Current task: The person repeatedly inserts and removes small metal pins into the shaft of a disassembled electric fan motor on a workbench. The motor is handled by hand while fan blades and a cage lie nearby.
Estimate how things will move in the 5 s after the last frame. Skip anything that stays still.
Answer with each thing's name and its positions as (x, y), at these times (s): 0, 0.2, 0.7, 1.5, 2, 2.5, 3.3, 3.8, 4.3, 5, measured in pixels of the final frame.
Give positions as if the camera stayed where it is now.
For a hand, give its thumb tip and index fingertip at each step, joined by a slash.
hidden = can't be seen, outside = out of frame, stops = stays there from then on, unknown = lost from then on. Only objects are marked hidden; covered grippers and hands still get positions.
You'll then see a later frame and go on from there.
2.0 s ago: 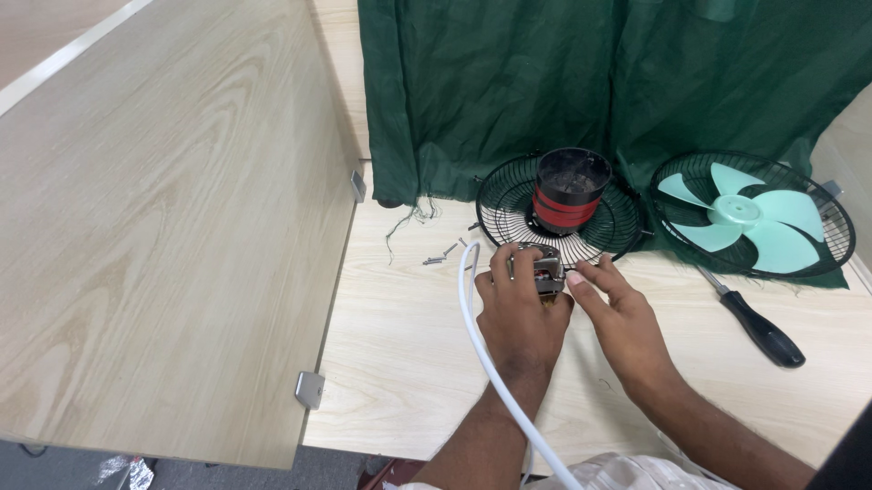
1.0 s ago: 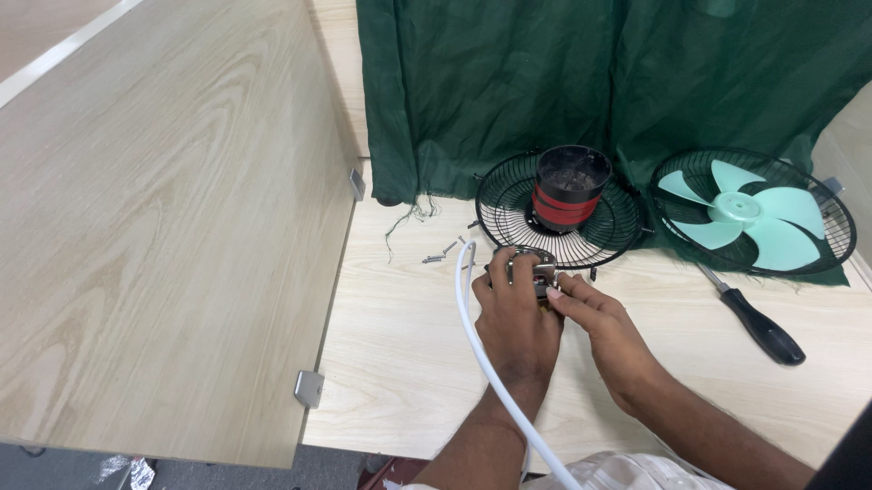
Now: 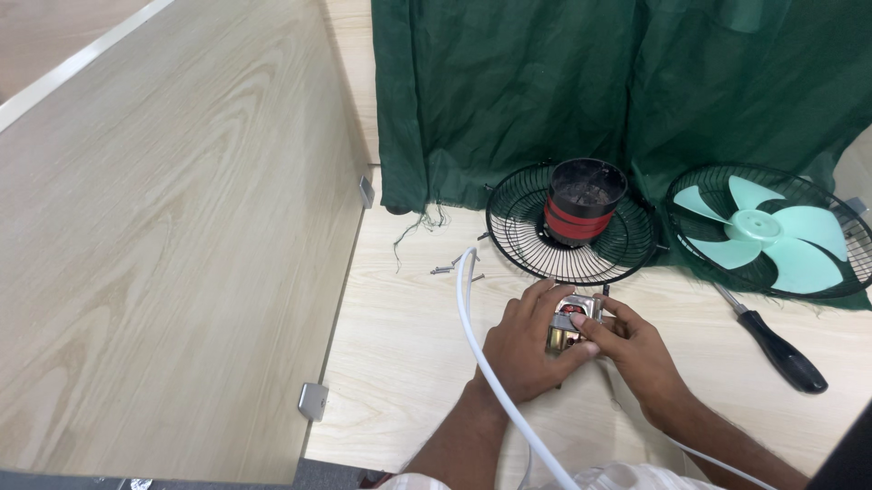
left hand: (590, 355)/(566, 293) (518, 300)/(501, 272) (457, 287)/(444, 256) (546, 268)/(559, 246) (623, 297)/(627, 283) (589, 281)/(583, 303) (602, 286)/(594, 315) (603, 283)/(592, 314) (611, 292)/(603, 303) (590, 269)/(587, 312)
right hand: (584, 320)/(595, 305) (581, 310)/(595, 304) (587, 294)/(581, 310) (602, 286)/(611, 278) (638, 283)/(620, 294) (612, 310)/(597, 306) (625, 295)/(611, 314) (627, 297)/(611, 315) (631, 294)/(618, 313) (617, 284)/(606, 310)

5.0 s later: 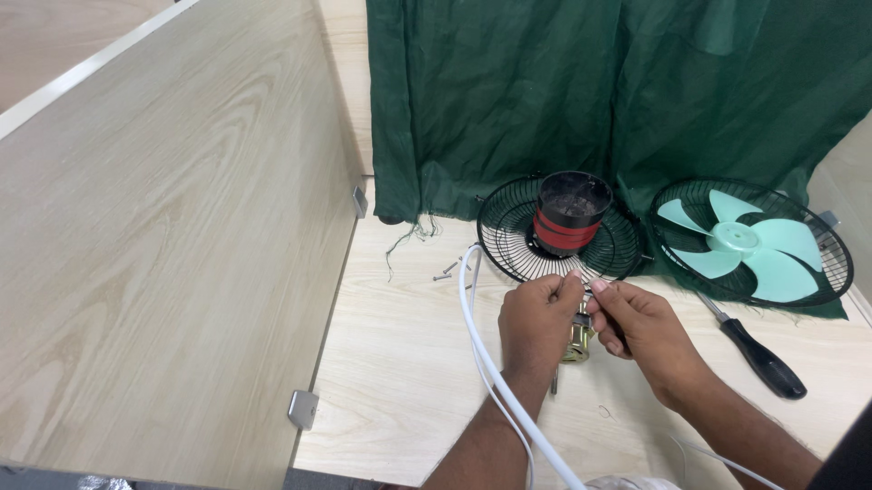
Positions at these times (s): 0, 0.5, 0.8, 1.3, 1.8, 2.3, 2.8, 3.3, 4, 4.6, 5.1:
metal fan motor: (567, 331) (567, 331) (567, 331) (560, 320) (559, 318) (564, 316) (588, 319) stops
left hand: (578, 274)/(575, 314) (601, 272)/(598, 270) (546, 255)/(549, 275) (499, 310)/(511, 302) (519, 317)/(529, 308) (594, 362)/(539, 316) (579, 314)/(553, 331) (578, 322)/(559, 325) (565, 317)/(564, 322) (580, 324)/(556, 319) (582, 327)/(556, 322)
right hand: (604, 290)/(594, 315) (616, 281)/(606, 293) (619, 284)/(612, 283) (589, 308)/(572, 302) (567, 329)/(566, 303) (585, 320)/(578, 306) (652, 333)/(648, 328) (637, 339)/(635, 334) (626, 336)/(627, 336) (615, 342)/(614, 340) (603, 343)/(615, 333)

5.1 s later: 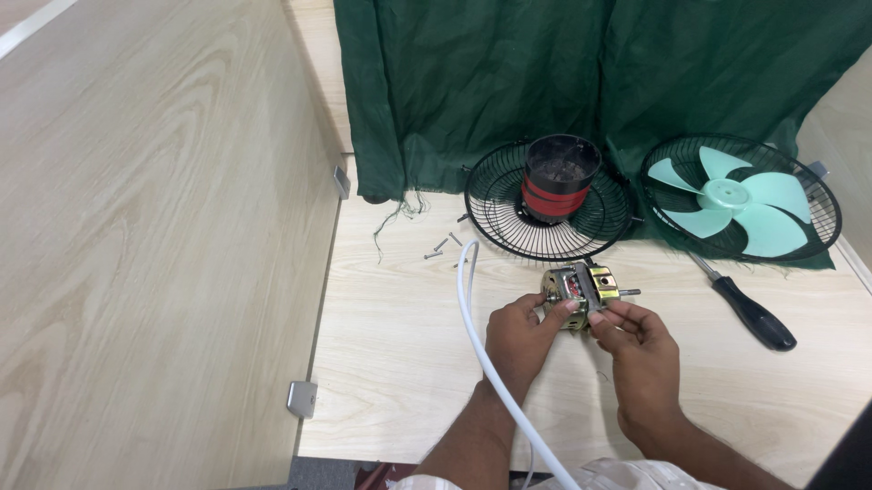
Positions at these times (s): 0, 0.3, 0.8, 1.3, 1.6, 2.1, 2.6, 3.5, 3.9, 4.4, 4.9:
metal fan motor: (580, 295) (581, 294) (578, 296) (559, 295) (558, 296) (559, 304) (566, 315) (564, 319) (567, 316) (569, 306) (568, 305)
left hand: (574, 304)/(548, 300) (575, 304)/(548, 301) (519, 286)/(527, 278) (480, 295)/(476, 283) (507, 273)/(505, 276) (546, 269)/(504, 226) (566, 268)/(550, 196) (550, 322)/(527, 284) (617, 357)/(546, 285) (609, 331)/(560, 291) (616, 331)/(557, 297)
right hand: (596, 318)/(608, 306) (606, 317)/(612, 308) (590, 319)/(592, 317) (571, 318)/(569, 309) (575, 290)/(592, 257) (581, 280)/(581, 264) (586, 265)/(581, 274) (594, 286)/(593, 289) (587, 278)/(587, 283) stops

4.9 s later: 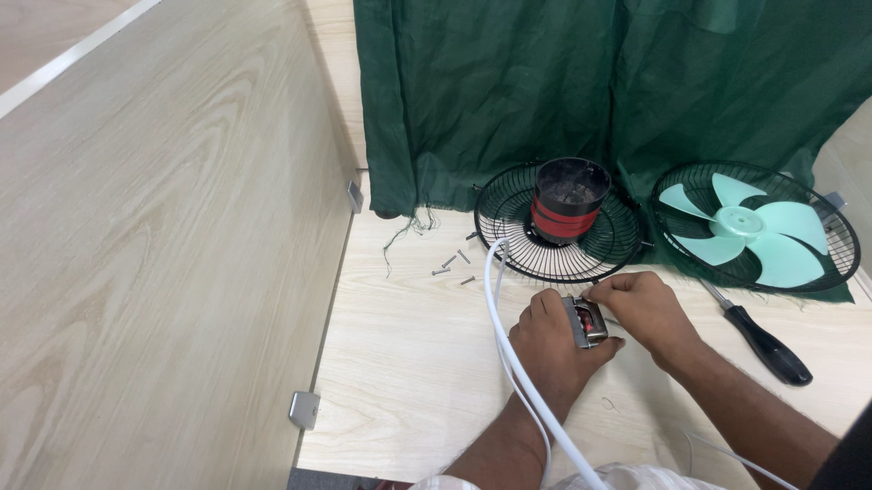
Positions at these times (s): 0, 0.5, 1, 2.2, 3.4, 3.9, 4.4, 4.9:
left hand: (621, 350)/(563, 314) (621, 347)/(560, 313) (621, 347)/(560, 314) (622, 342)/(562, 306) (615, 336)/(561, 300) stops
right hand: (595, 295)/(592, 301) (590, 292)/(587, 303) (589, 290)/(589, 300) (593, 288)/(593, 291) (584, 287)/(592, 298) (585, 281)/(589, 290) (591, 279)/(588, 283) (588, 285)/(595, 290)

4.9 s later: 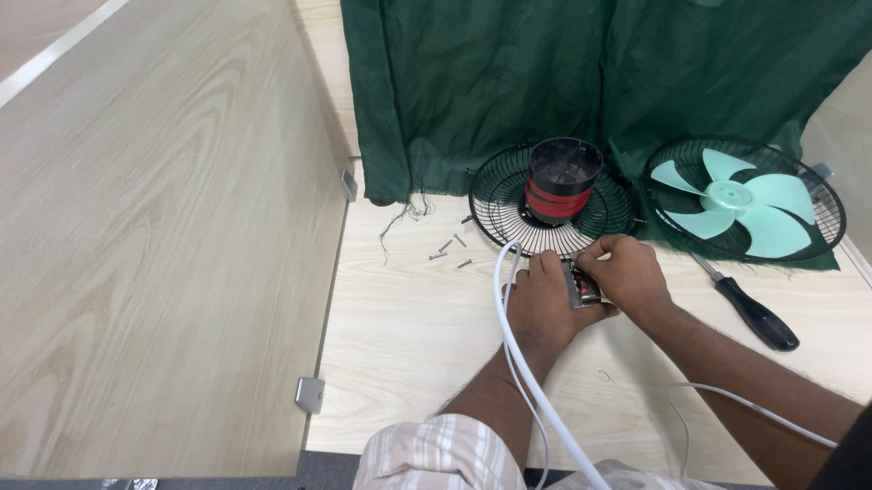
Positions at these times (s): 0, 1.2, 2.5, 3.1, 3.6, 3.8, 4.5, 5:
left hand: (619, 318)/(558, 271) (616, 313)/(557, 270) (607, 312)/(555, 271) (607, 309)/(559, 271) (607, 303)/(560, 274) (610, 304)/(561, 273) (610, 306)/(562, 269) (603, 311)/(558, 270)
right hand: (583, 263)/(590, 268) (591, 261)/(583, 252) (582, 276)/(584, 246) (581, 272)/(575, 255) stops

